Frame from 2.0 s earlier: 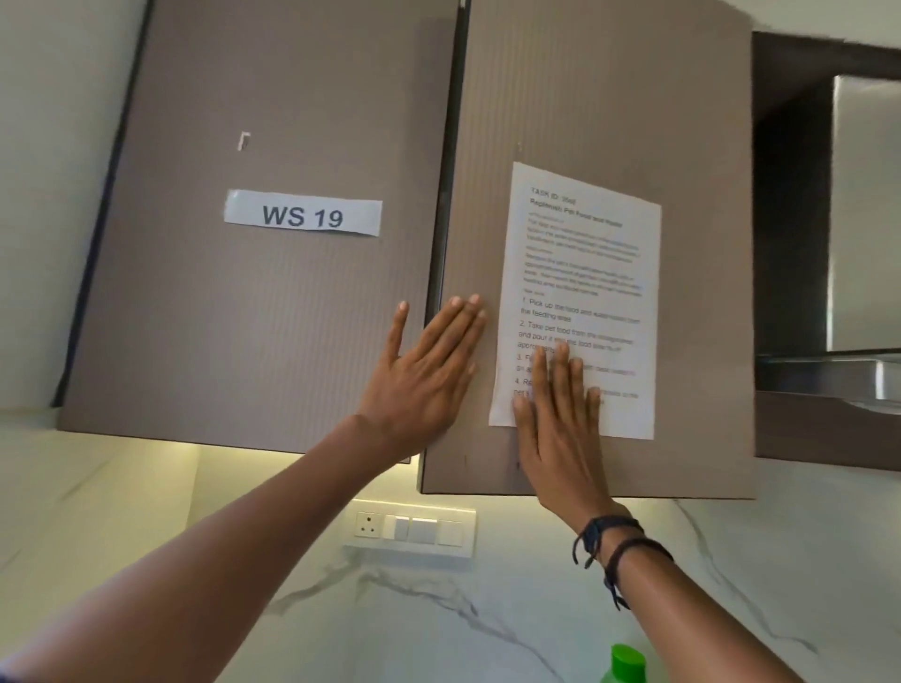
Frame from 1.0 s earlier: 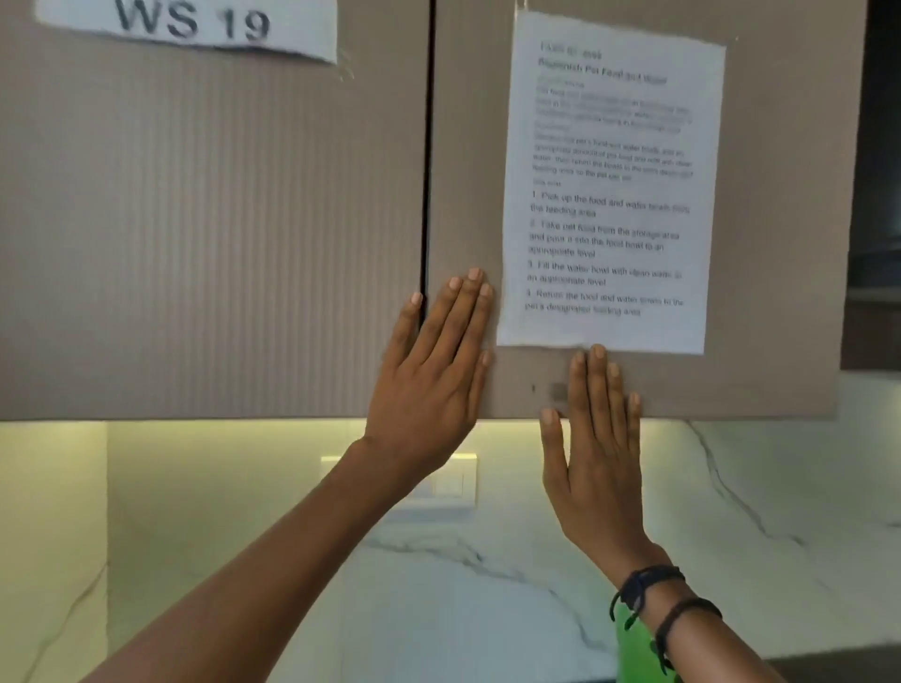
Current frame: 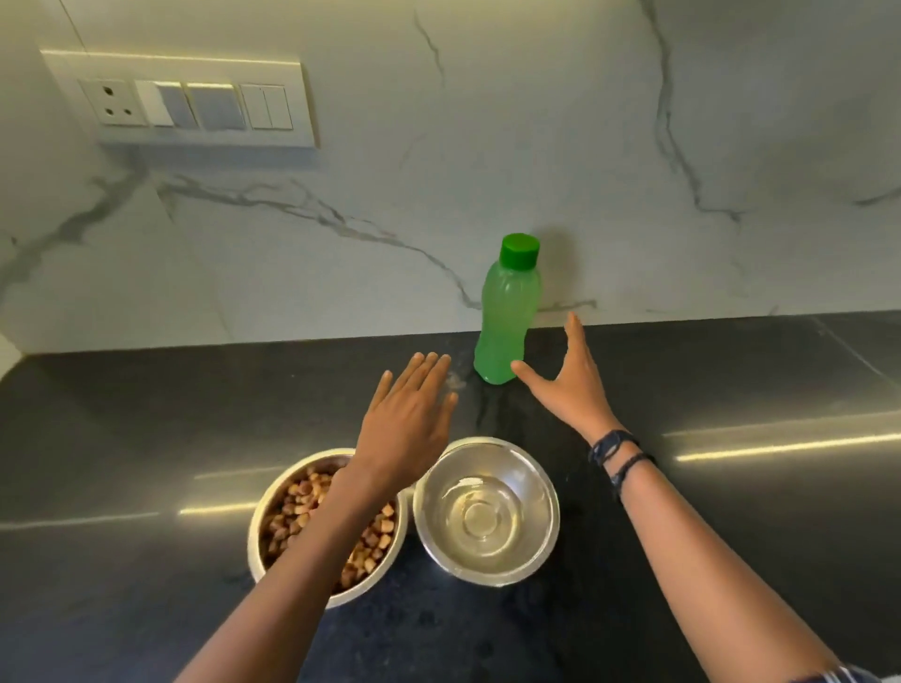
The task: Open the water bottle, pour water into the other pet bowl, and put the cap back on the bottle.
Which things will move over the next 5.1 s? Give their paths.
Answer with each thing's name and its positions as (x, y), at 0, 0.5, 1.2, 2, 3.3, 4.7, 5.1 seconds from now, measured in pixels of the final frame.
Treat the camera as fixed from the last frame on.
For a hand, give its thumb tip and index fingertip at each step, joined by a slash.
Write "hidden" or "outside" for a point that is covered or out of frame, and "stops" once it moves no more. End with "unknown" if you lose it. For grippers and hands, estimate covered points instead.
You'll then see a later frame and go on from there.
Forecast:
green plastic water bottle: (505, 317) (511, 315) (596, 422) (600, 427) (601, 424) stops
green bottle cap: (520, 251) (518, 249) (613, 348) (623, 368) (655, 344) (651, 338) (642, 341)
left hand: (452, 392)/(445, 350) (470, 385)/(451, 346) (571, 356)/(538, 309) (627, 334)/(659, 323) (624, 334)/(681, 299) (652, 372)/(685, 329) (657, 371)/(653, 327)
right hand: (513, 364)/(573, 313) (480, 294)/(519, 272) (557, 405)/(592, 353) (550, 414)/(596, 360) (557, 402)/(598, 363) (554, 399)/(600, 356) (556, 399)/(604, 355)

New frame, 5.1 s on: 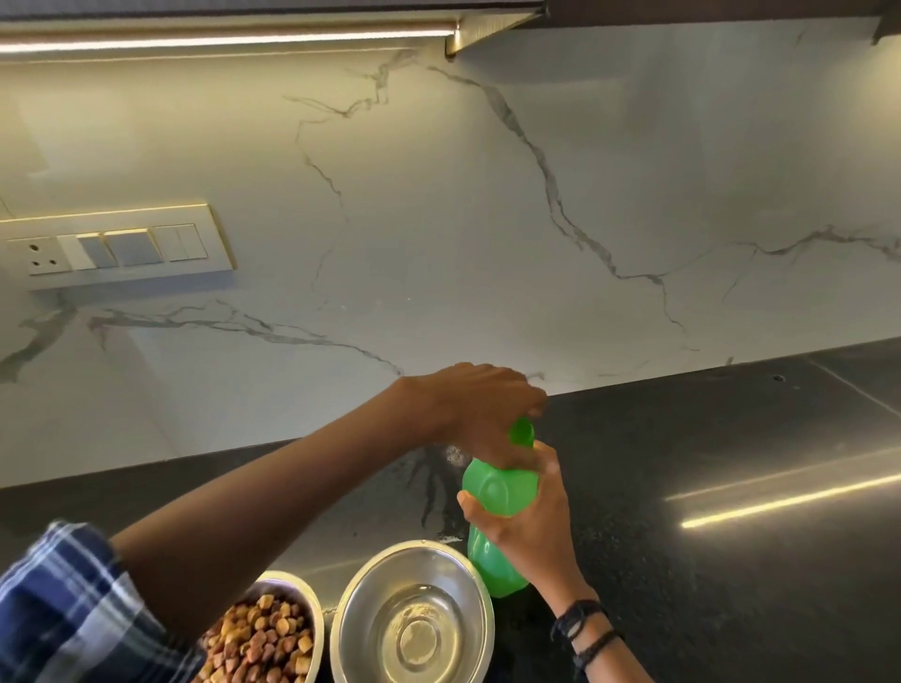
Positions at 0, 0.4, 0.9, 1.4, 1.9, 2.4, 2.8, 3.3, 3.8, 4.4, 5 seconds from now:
green plastic water bottle: (498, 518) (500, 516) (500, 517) (500, 518) (501, 519) (501, 512) (500, 509) (507, 530) (519, 600) (540, 653) (560, 637)
green bottle cap: (520, 432) (514, 435) (514, 430) (519, 437) (512, 438) (422, 417) (315, 571) (276, 595) (256, 639) (252, 657) (256, 655)
left hand: (546, 461)/(548, 411) (510, 463)/(542, 412) (539, 454)/(521, 408) (541, 481)/(538, 421) (515, 470)/(545, 414) (437, 394)/(442, 387) (303, 543)/(345, 548) (258, 569)/(303, 565) (239, 609)/(281, 614) (235, 622)/(274, 628) (235, 625)/(282, 627)
right hand: (461, 499)/(509, 444) (462, 499)/(510, 446) (463, 498)/(512, 444) (462, 500)/(509, 446) (462, 499)/(509, 448) (461, 510)/(510, 448) (461, 531)/(515, 454) (462, 557)/(509, 466) (482, 653)/(504, 521) outside/(504, 562) outside/(514, 550)

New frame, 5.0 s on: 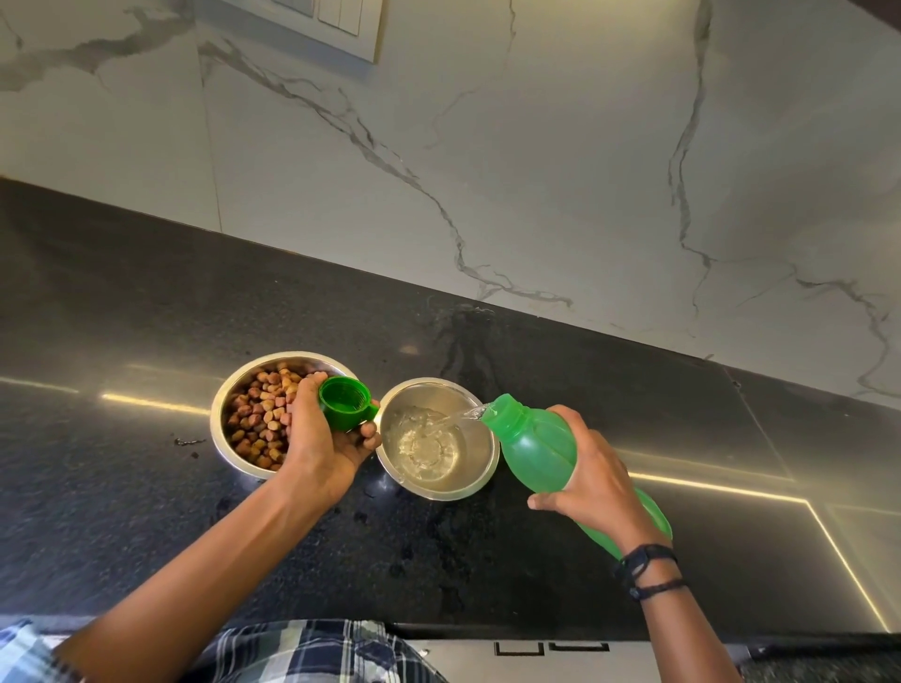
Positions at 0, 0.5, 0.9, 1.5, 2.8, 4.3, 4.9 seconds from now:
green plastic water bottle: (567, 470) (577, 465) (579, 466) (577, 466) (584, 469) stops
right hand: (523, 504)/(550, 407) (535, 499)/(556, 405) (536, 500)/(559, 405) (536, 499)/(552, 404) (549, 494)/(557, 401) (559, 490)/(558, 401) (557, 487)/(557, 400)

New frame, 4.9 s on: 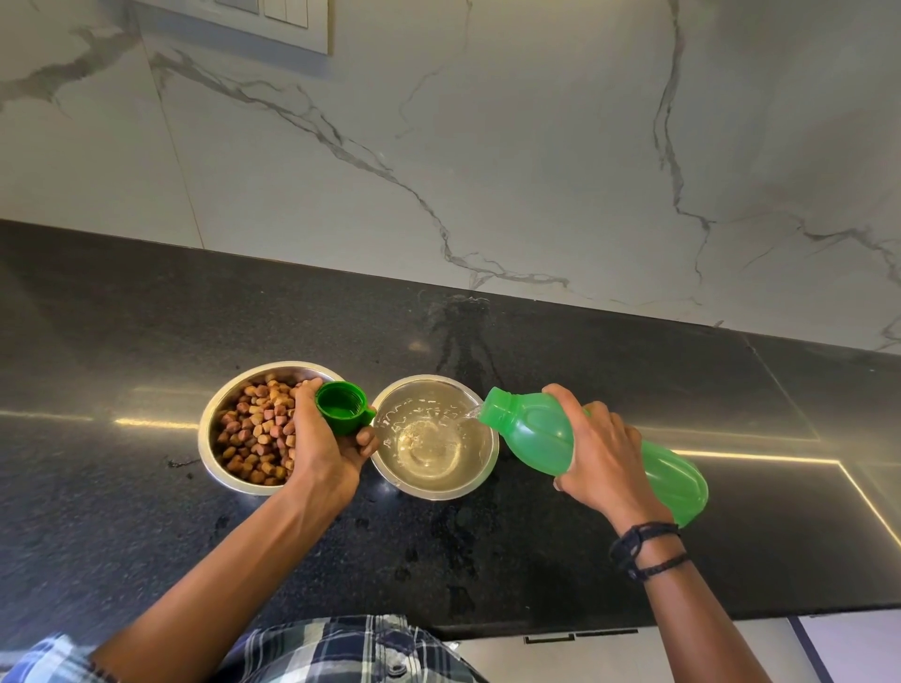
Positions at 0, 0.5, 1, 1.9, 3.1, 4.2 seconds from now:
green plastic water bottle: (590, 453) (593, 455) (593, 452) (590, 448) (568, 433) (583, 387)
green bottle cap: (342, 406) (345, 406) (350, 406) (357, 398) (395, 376) (660, 305)
left hand: (327, 379)/(358, 395) (328, 379)/(362, 398) (329, 378)/(364, 398) (333, 374)/(369, 394) (366, 353)/(388, 375) (629, 343)/(630, 311)
right hand: (559, 475)/(552, 386) (563, 473)/(551, 386) (563, 469)/(551, 383) (560, 465)/(548, 380) (526, 472)/(542, 378) (526, 398)/(588, 344)

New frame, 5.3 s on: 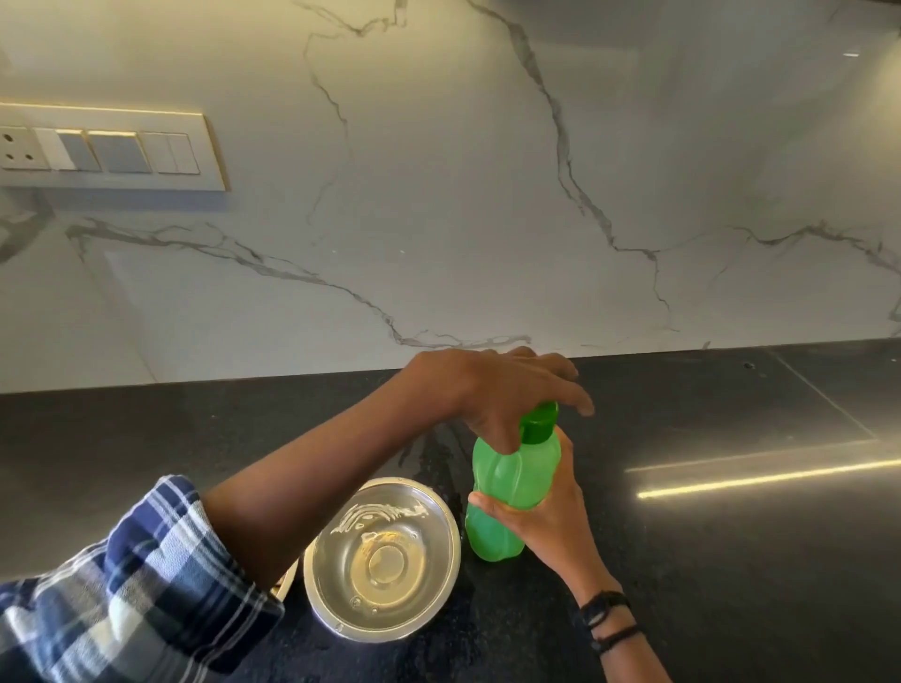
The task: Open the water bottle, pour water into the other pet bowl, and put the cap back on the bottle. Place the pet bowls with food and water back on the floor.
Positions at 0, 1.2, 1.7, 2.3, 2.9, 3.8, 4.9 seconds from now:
green plastic water bottle: (510, 489) (490, 347) (471, 329) (469, 331) (469, 331) (469, 331) hidden
green bottle cap: (538, 420) (509, 290) (480, 270) (479, 271) (479, 271) (479, 271) hidden
steel bowl of dog food: (284, 580) (284, 580) (284, 580) (284, 580) (150, 595) outside hidden
steel water bowl: (381, 559) (381, 559) (381, 559) (380, 555) (364, 561) outside hidden
left hand: (507, 448)/(577, 407) (398, 403)/(375, 371) (296, 470)/(279, 451) (142, 602)/(88, 608) (150, 643)/(154, 603) outside unknown
right hand: (471, 504)/(536, 420) (457, 349)/(517, 319) (438, 330)/(495, 313) (428, 528)/(453, 515) (399, 606)/(435, 545) outside/(195, 638) unknown

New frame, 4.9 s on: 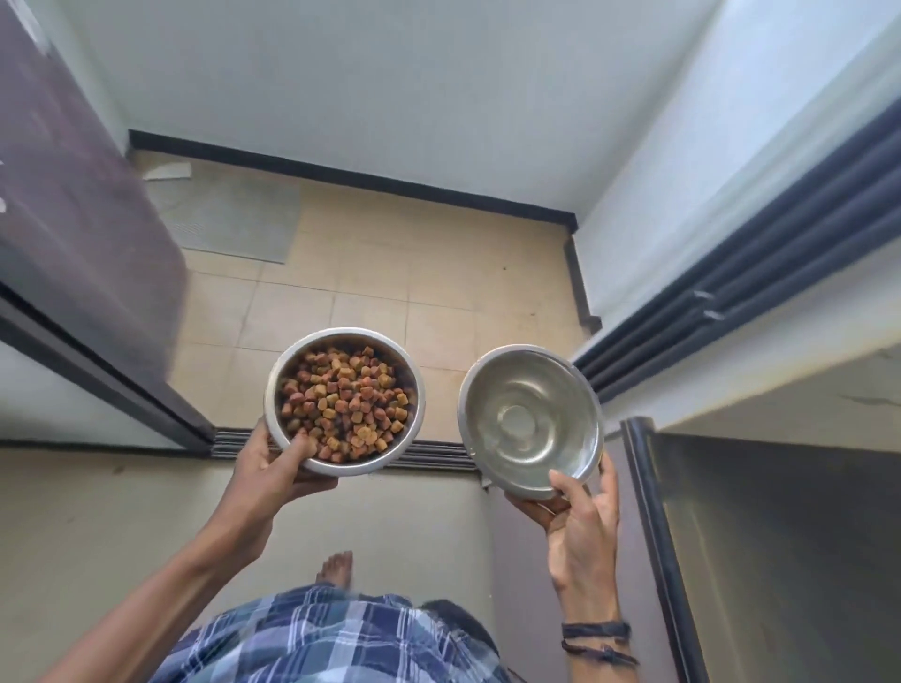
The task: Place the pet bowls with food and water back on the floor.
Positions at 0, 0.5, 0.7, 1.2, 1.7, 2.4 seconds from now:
steel bowl of dog food: (345, 401) (333, 268) (340, 228) (358, 221) (359, 283) (353, 309)
steel water bowl: (529, 421) (476, 274) (467, 234) (438, 227) (415, 290) (402, 319)
left hand: (310, 439)/(308, 411) (313, 312)/(302, 295) (323, 270)/(311, 255) (347, 246)/(336, 239) (352, 301)/(343, 292) (351, 326)/(340, 320)
right hand: (545, 479)/(592, 433) (497, 306)/(528, 273) (488, 262)/(516, 228) (450, 248)/(472, 233) (422, 306)/(438, 296) (407, 332)/(421, 326)

